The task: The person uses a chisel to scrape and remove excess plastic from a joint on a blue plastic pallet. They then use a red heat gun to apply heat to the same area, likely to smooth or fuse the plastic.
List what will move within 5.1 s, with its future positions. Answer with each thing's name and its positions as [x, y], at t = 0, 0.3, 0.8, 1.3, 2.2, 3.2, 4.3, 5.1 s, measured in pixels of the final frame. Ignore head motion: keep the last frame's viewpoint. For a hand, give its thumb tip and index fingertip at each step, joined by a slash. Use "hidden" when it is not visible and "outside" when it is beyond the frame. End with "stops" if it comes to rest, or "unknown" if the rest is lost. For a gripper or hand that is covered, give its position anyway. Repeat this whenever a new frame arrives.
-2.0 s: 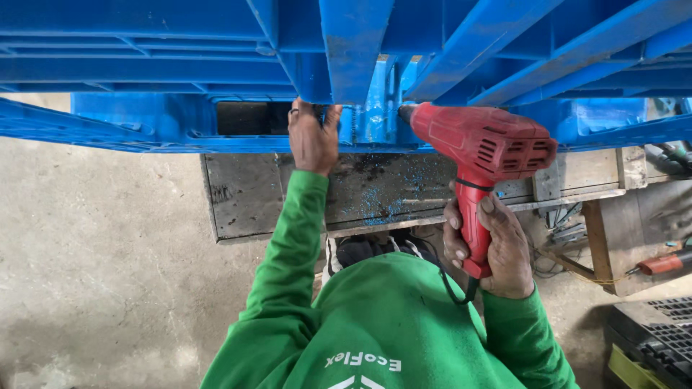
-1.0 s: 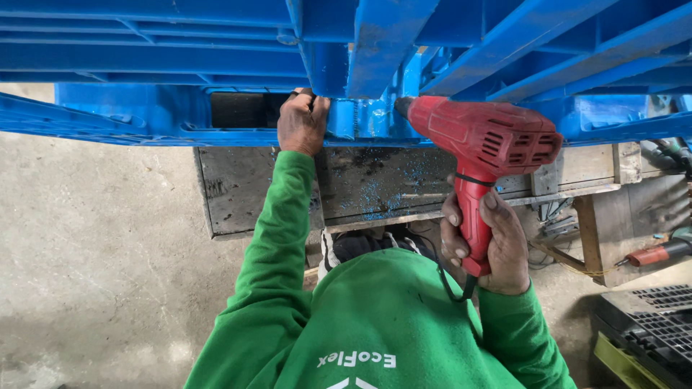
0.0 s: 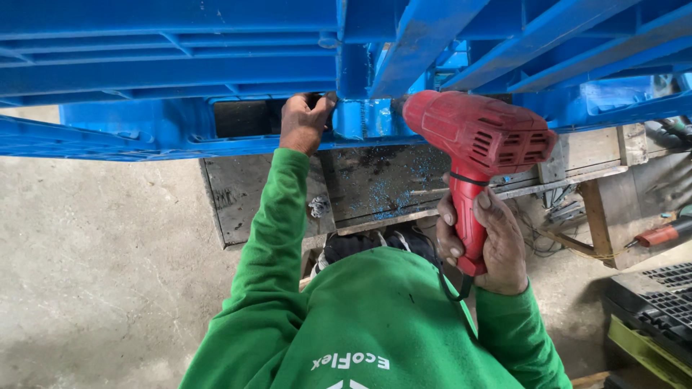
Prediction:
left hand: [334, 93]/[329, 96] [334, 93]/[327, 97] [333, 94]/[328, 99] [335, 93]/[328, 102] [335, 92]/[330, 106] [332, 92]/[328, 102] [330, 96]/[326, 109] [319, 97]/[316, 99]

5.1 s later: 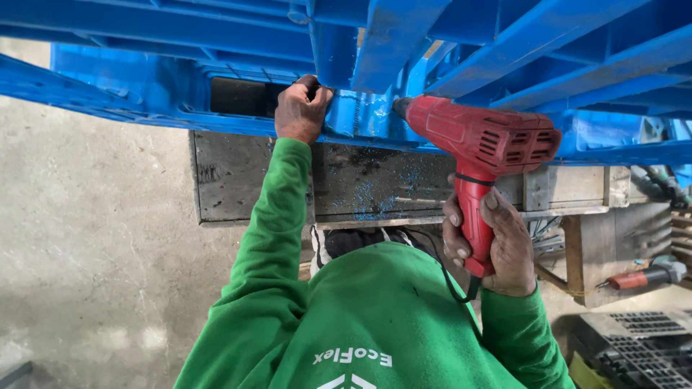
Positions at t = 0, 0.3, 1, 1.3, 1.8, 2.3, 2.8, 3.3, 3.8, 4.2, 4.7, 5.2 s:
red heat gun: [479, 143] [479, 142] [484, 139] [486, 140] [494, 148] [487, 152] [484, 165] [446, 202] [432, 217] [463, 209] [465, 225] [472, 212]
left hand: [329, 83]/[326, 85] [329, 86]/[323, 84] [357, 122]/[319, 82] [370, 149]/[322, 83] [369, 149]/[322, 87] [368, 147]/[320, 84] [366, 158]/[347, 135] [443, 272]/[456, 232] [464, 269]/[468, 259] [501, 241]/[498, 248] [503, 258]/[494, 266] [513, 246]/[501, 254]
right hand: [495, 198]/[454, 179] [502, 198]/[458, 178] [509, 190]/[464, 175] [509, 192]/[464, 177] [516, 204]/[472, 184] [504, 207]/[465, 185] [499, 222]/[460, 202] [450, 254]/[443, 228] [469, 286]/[457, 240] [523, 181]/[533, 161] [508, 153]/[512, 137] [512, 155]/[516, 137]

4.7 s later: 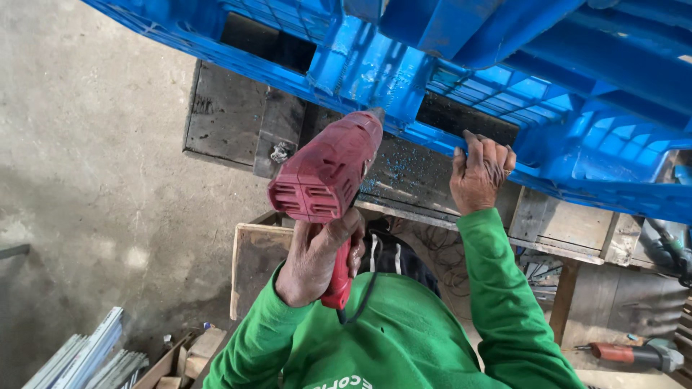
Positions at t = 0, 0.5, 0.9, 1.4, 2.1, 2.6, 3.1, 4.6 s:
red heat gun: [330, 173] [343, 163] [351, 149] [356, 139] [351, 164] [352, 157] [352, 156] [353, 130]
left hand: [352, 215]/[357, 230] [368, 206]/[370, 221] [375, 191]/[375, 203] [381, 182]/[381, 191] [374, 206]/[371, 209] [378, 201]/[374, 204] [377, 200]/[372, 200] [377, 173]/[375, 180]

